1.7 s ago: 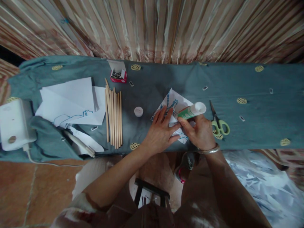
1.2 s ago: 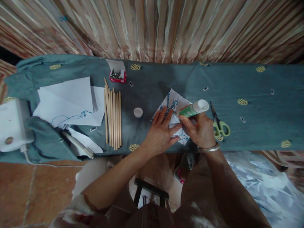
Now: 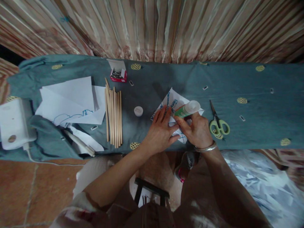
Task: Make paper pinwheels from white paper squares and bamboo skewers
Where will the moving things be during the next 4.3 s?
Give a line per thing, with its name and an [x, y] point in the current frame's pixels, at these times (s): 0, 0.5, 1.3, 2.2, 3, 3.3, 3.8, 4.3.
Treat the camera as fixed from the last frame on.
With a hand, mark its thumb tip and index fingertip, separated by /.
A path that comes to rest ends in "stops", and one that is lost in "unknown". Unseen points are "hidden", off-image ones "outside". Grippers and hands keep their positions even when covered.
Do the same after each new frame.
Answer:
green and white glue stick: [187, 110] [192, 110] [214, 104] [205, 119] [201, 119] [193, 119] [164, 118] [142, 104]
white glue stick cap: [139, 111] [139, 111] [139, 111] [171, 123] [173, 123] [170, 123] [148, 125] [129, 111]
white paper pinwheel with blue markings: [175, 114] [176, 115] [179, 117] [185, 120] stops
left hand: [178, 136]/[181, 124] [178, 137]/[182, 124] [179, 135]/[181, 118] [176, 133]/[171, 119] [176, 132]/[171, 118] [174, 131]/[169, 119] [157, 126]/[156, 119] [141, 114]/[137, 102]
right hand: [175, 117]/[180, 113] [179, 118]/[184, 113] [215, 100]/[200, 106] [213, 114]/[202, 117] [199, 123]/[191, 119] [190, 124]/[186, 123] [166, 124]/[164, 124] [196, 131]/[191, 126]

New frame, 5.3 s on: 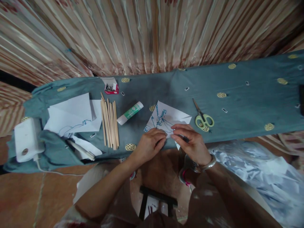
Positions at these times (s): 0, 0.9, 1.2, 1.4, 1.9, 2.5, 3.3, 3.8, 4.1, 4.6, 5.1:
white paper pinwheel with blue markings: [166, 120] [164, 120] [164, 120] [163, 120] [163, 121] [163, 120] [163, 119] [163, 121] [162, 123] [162, 125] [166, 127]
left hand: [166, 139]/[169, 141] [164, 138]/[170, 135] [164, 138]/[170, 135] [163, 139]/[170, 136] [163, 139]/[170, 136] [164, 139]/[170, 137] [167, 139]/[168, 137] [155, 130]/[158, 129] [162, 138]/[163, 132] [166, 142]/[166, 140] [167, 145]/[167, 140]
right hand: [173, 136]/[171, 135] [170, 129]/[169, 130] [169, 128]/[169, 129] [170, 128]/[169, 129] [168, 128]/[169, 129] [168, 129]/[168, 126] [169, 134]/[162, 126] [182, 124]/[179, 112] [181, 130]/[176, 122] [188, 136]/[176, 128] [173, 135]/[170, 134]

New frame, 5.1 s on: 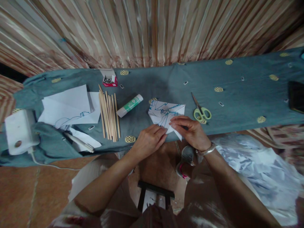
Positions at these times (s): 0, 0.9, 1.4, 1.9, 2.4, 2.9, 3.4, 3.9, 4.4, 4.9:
left hand: [166, 136]/[167, 132] [166, 135]/[167, 133] [165, 134]/[166, 133] [164, 135]/[167, 133] [164, 134]/[166, 133] [163, 135]/[166, 133] [164, 135]/[167, 132] [163, 135]/[166, 133] [158, 129]/[161, 127] [166, 133]/[167, 127]
right hand: [172, 126]/[169, 126] [167, 122]/[168, 124] [166, 123]/[168, 123] [166, 122]/[168, 124] [167, 122]/[166, 123] [169, 128]/[161, 122] [170, 126]/[162, 121] [167, 127]/[160, 122] [177, 109]/[175, 100] [180, 119]/[175, 114]

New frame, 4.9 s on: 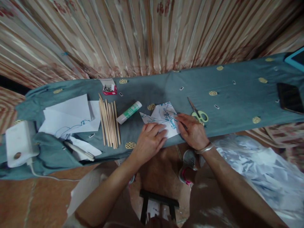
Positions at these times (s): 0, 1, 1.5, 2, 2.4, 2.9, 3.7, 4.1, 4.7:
left hand: [165, 138]/[166, 132] [167, 140]/[169, 138] [167, 146]/[170, 143] [168, 145]/[171, 139] [168, 145]/[171, 140] stops
right hand: [178, 123]/[174, 118] [186, 131]/[176, 128] [174, 132]/[174, 134] [172, 130]/[171, 132] [172, 130]/[171, 131] [171, 129]/[170, 131] [170, 133]/[162, 130] stops

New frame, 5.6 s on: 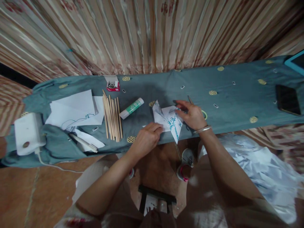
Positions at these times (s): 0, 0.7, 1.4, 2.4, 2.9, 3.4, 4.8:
left hand: [159, 133]/[163, 131] [171, 142]/[172, 134] [169, 135]/[170, 133] stops
right hand: [177, 110]/[175, 102] [181, 123]/[182, 119] [180, 127]/[178, 127] [173, 125]/[173, 125] [174, 126]/[174, 126] [173, 126]/[172, 126] [171, 128]/[163, 121]

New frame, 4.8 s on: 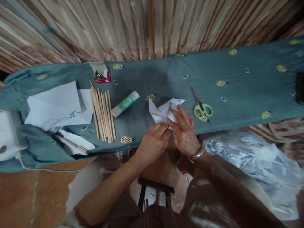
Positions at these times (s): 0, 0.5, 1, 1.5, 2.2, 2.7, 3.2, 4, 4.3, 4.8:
white paper pinwheel with blue markings: [165, 114] [165, 113] [166, 114] [165, 113] [165, 114] [165, 115] [165, 115] [161, 121] [159, 123] [155, 123]
left hand: [169, 136]/[172, 132] [169, 136]/[171, 132] [169, 137]/[171, 132] [169, 137]/[169, 135] [170, 136]/[170, 133] [169, 136]/[170, 133] [167, 136]/[170, 130] [162, 120]/[166, 122] [169, 126]/[164, 120] [165, 125]/[161, 121]
right hand: [171, 127]/[162, 119] [171, 125]/[162, 119] [172, 125]/[164, 119] [168, 123]/[162, 122] [172, 125]/[163, 119] [173, 126]/[164, 118] [172, 133]/[165, 120] [175, 127]/[163, 122] [166, 138]/[162, 123] [159, 151]/[161, 123]

